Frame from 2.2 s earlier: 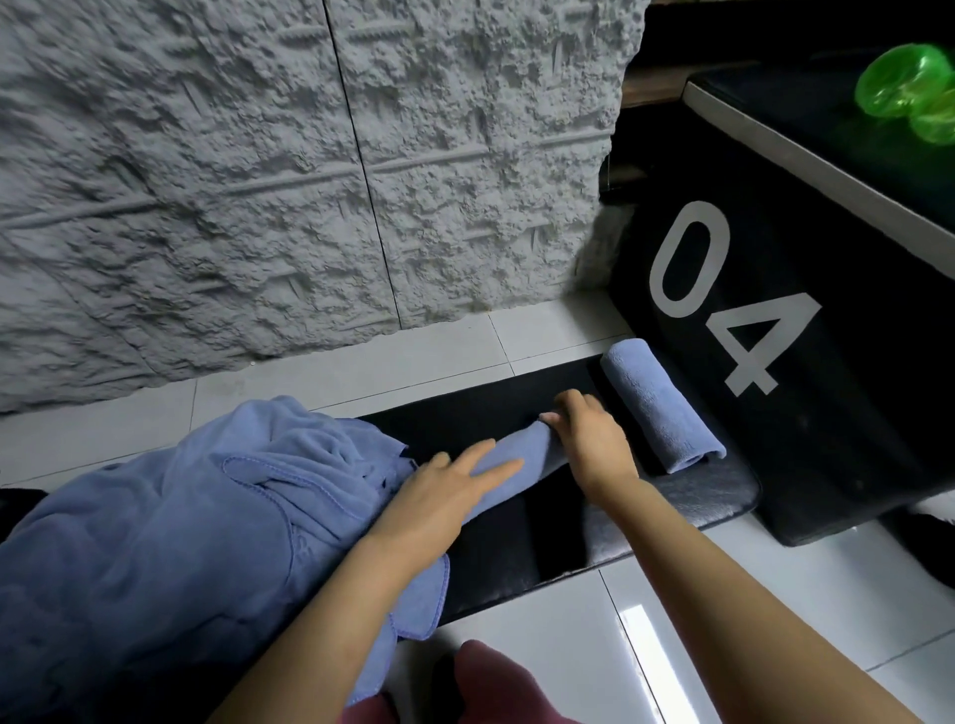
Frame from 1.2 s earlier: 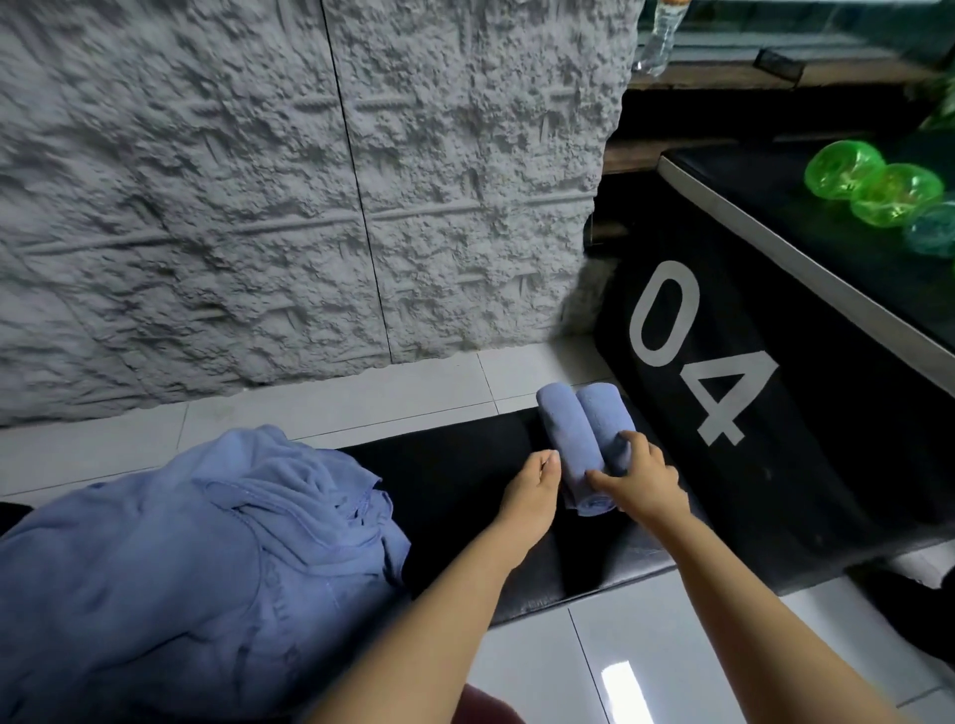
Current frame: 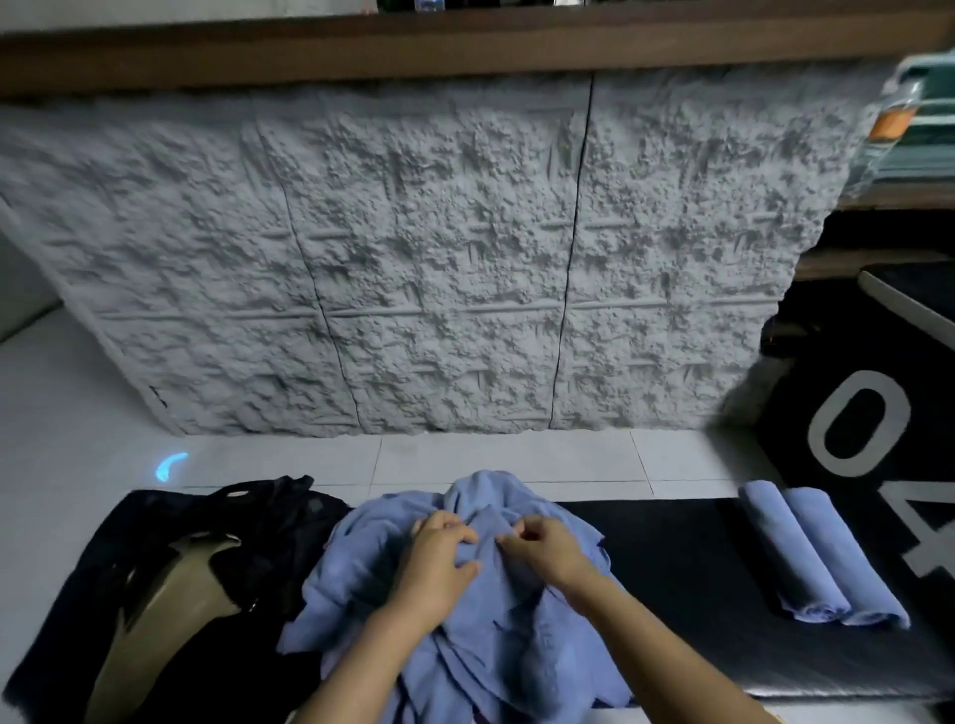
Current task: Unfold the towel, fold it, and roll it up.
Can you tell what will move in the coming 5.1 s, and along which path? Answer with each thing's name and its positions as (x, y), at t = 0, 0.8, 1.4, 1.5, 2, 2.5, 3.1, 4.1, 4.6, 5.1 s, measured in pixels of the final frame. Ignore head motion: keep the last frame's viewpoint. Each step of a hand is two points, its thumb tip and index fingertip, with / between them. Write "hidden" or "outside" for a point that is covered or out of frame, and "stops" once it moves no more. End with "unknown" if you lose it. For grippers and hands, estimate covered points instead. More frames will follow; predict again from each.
blue towel: (489, 560) (551, 636) (607, 654) (610, 659) (514, 604) (593, 575) (616, 647) (578, 674) (644, 692) (630, 710)
left hand: (481, 556)/(478, 537) (508, 455)/(534, 443) (565, 407)/(555, 405) (526, 374)/(533, 352) (322, 263)/(331, 248) (472, 386)/(484, 380) (539, 510)/(547, 522) (591, 433)/(617, 391) (567, 442)/(567, 412) (576, 437)/(606, 398)
right hand: (501, 539)/(529, 549) (557, 453)/(556, 455) (561, 376)/(565, 396) (563, 383)/(578, 391) (608, 614)/(629, 612) (605, 449)/(623, 444) (605, 421)/(635, 424) (628, 457)/(605, 389) (587, 451)/(598, 457) (581, 431)/(613, 468)

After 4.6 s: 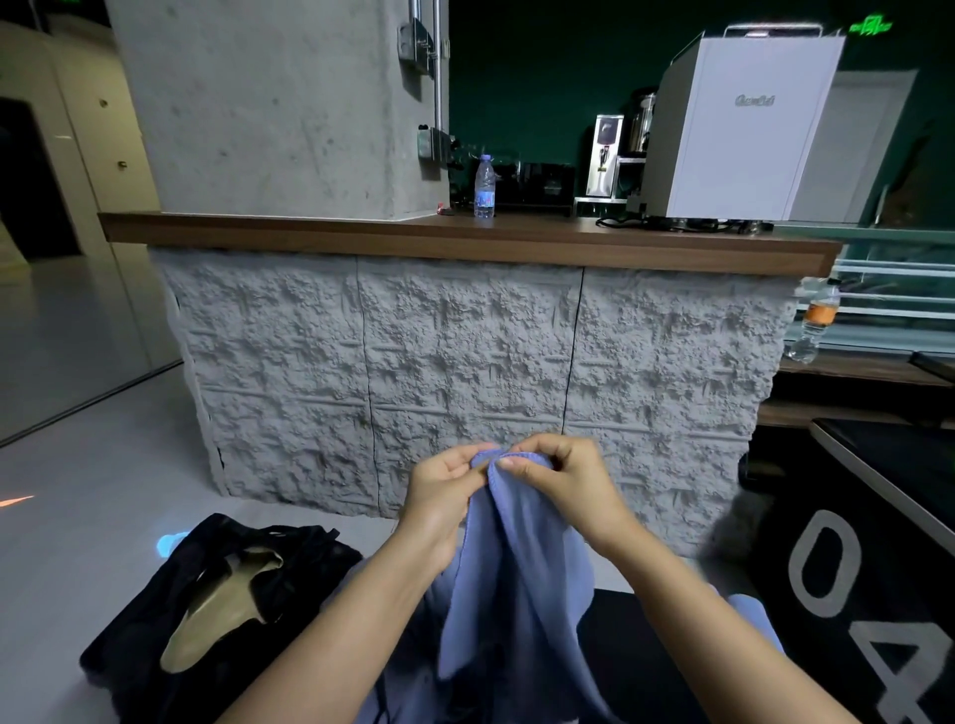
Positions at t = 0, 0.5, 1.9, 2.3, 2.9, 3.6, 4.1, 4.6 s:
blue towel: (515, 585) (505, 587) (478, 514) (491, 562) (503, 571) (475, 556) (578, 548) (635, 525)
left hand: (498, 466)/(500, 453) (498, 459)/(514, 445) (346, 423)/(356, 421) (437, 451)/(440, 446) (494, 473)/(499, 456) (445, 450)/(454, 436) (515, 465)/(517, 455) (585, 495)/(587, 485)
right hand: (500, 463)/(502, 464) (500, 456)/(508, 470) (603, 460)/(620, 473) (537, 461)/(538, 474) (535, 465)/(538, 426) (533, 493)/(560, 491) (623, 487)/(636, 480) (695, 502)/(695, 495)

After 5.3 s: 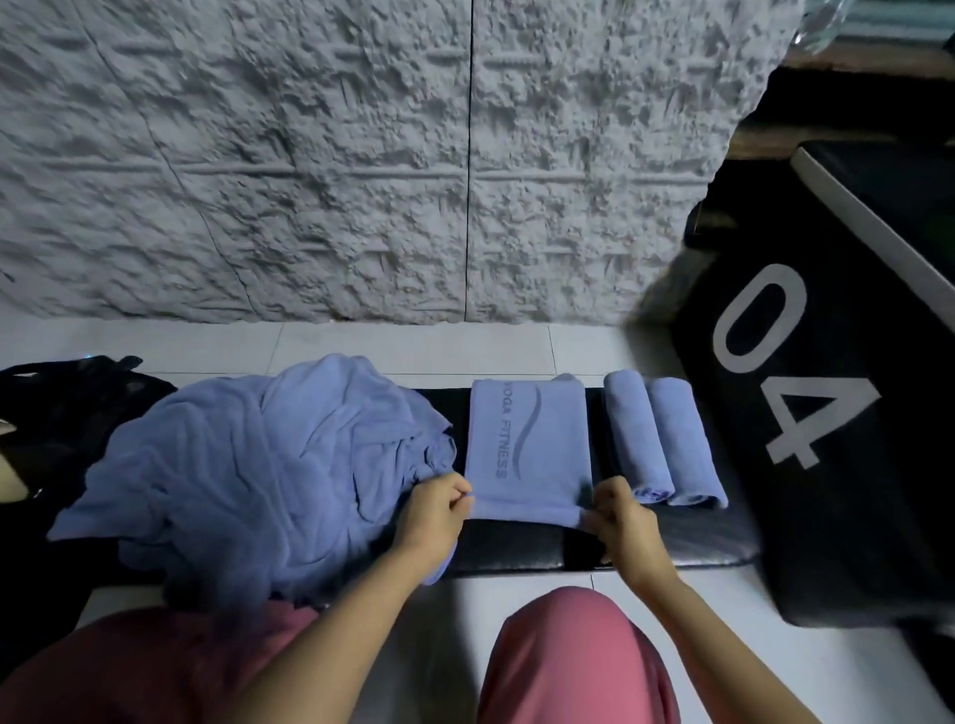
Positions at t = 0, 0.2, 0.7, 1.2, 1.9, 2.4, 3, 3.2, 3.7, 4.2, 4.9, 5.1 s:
blue towel: (528, 451) (526, 455) (527, 451) (526, 454) (526, 451) (522, 467) (522, 466) (523, 468) (522, 481) (521, 474) (524, 496) (524, 489)
left hand: (467, 498)/(468, 500) (464, 502)/(465, 499) (471, 506)/(482, 489) (472, 488)/(466, 481) (470, 495)/(475, 470) (461, 479)/(458, 476) (481, 546)/(489, 501) (471, 517)/(488, 480) (471, 493)/(468, 473) (485, 527)/(491, 489) (479, 487)/(473, 471) (472, 476)/(479, 449)
right hand: (590, 515)/(599, 510) (585, 514)/(585, 511) (587, 527)/(568, 502) (582, 508)/(583, 501) (595, 520)/(575, 486) (584, 500)/(591, 497) (574, 547)/(565, 506) (583, 543)/(564, 493) (576, 507)/(582, 470) (567, 516)/(568, 497) (576, 494)/(587, 474) (574, 474)/(584, 472)

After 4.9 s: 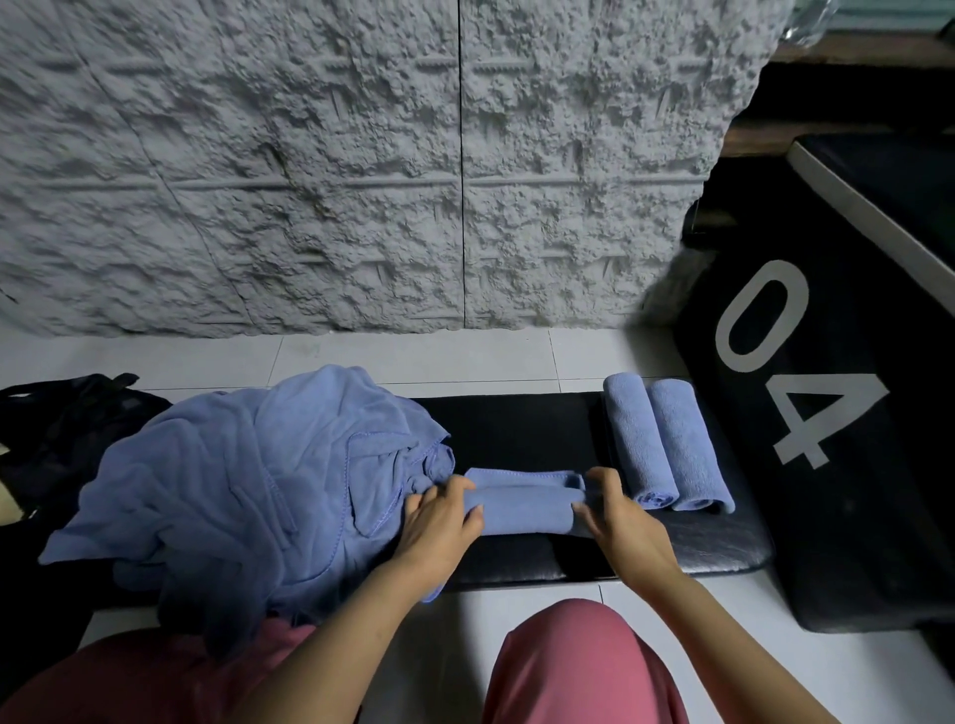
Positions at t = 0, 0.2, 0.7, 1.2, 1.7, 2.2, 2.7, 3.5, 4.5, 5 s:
blue towel: (524, 505) (524, 496) (537, 449) (609, 438) (612, 444) (604, 469) stops
blue towel: hidden hidden hidden hidden hidden hidden (321, 476) (253, 405) (6, 366) outside
left hand: (477, 496)/(471, 480) (471, 484)/(477, 457) (506, 488)/(537, 434) (618, 464)/(582, 426) (616, 463)/(588, 430) (381, 442)/(368, 412) (329, 401)/(329, 403) (28, 247)/(28, 278) outside outside
right hand: (578, 501)/(588, 480) (575, 480)/(585, 478) (597, 449)/(609, 424) (645, 465)/(682, 434) (656, 461)/(691, 431) (483, 459)/(497, 417) (348, 414)/(341, 401) (467, 175)/(463, 183) (420, 223)/(506, 159) unknown

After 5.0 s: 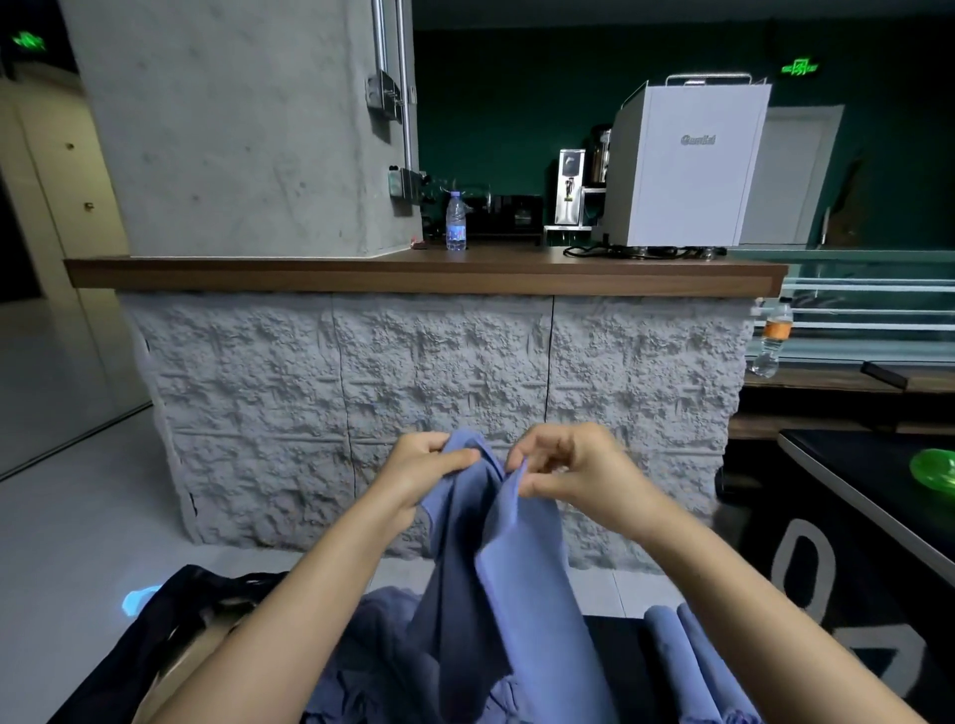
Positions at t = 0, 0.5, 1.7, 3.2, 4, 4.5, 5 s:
blue towel: (500, 582) (502, 577) (478, 550) (459, 592) (496, 547) (572, 572) (607, 536)
left hand: (475, 459)/(471, 461) (488, 455)/(503, 454) (452, 395)/(464, 397) (450, 461)/(454, 462) (439, 446)/(440, 437) (509, 500)/(512, 491) (554, 505)/(558, 498)
right hand: (509, 489)/(507, 470) (514, 451)/(517, 442) (505, 475)/(519, 479) (477, 472)/(484, 480) (538, 467)/(560, 474) (616, 511)/(623, 519) (661, 506)/(662, 501)

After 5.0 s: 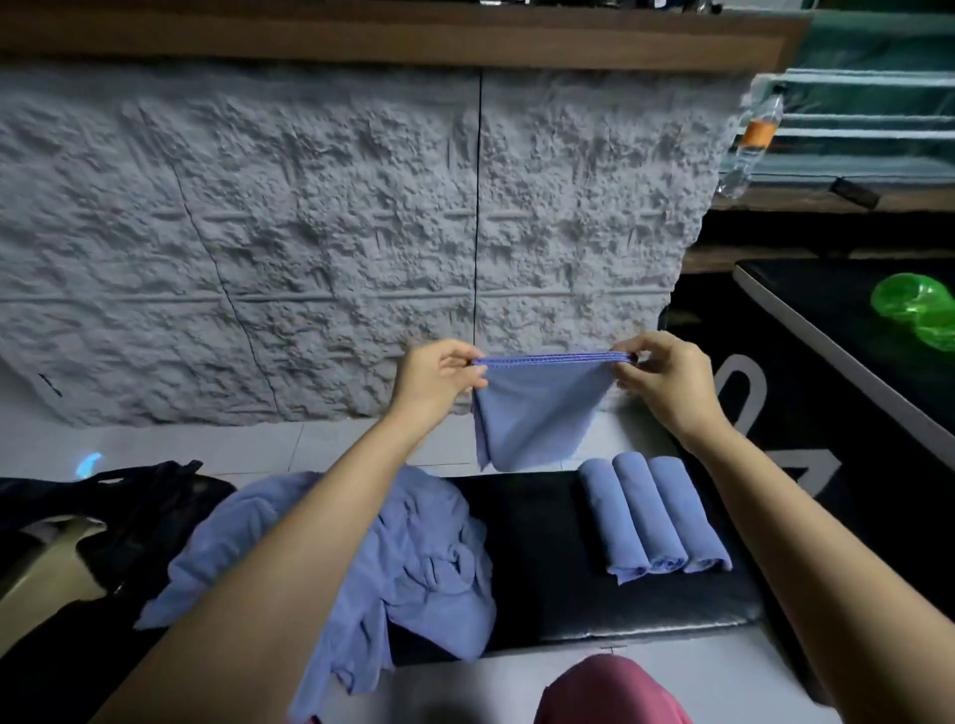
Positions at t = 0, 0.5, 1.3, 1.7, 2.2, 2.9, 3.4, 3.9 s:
blue towel: (542, 406) (533, 541) (527, 537) (501, 535) (501, 536) (500, 527) stops
pile of blue towels: (328, 570) (328, 570) (279, 554) stops
left hand: (473, 373)/(478, 365) (470, 583)/(467, 562) (390, 590)/(393, 546) (393, 592)/(409, 540) (467, 620)/(468, 597) (451, 574)/(455, 569) (456, 563)/(461, 553) (458, 566)/(458, 563)
right hand: (613, 365)/(616, 359) (563, 578)/(571, 557) (489, 578)/(520, 531) (456, 573)/(493, 528) (561, 641)/(538, 598) (565, 568)/(557, 554) (557, 572)/(547, 553) (557, 560)/(548, 556)

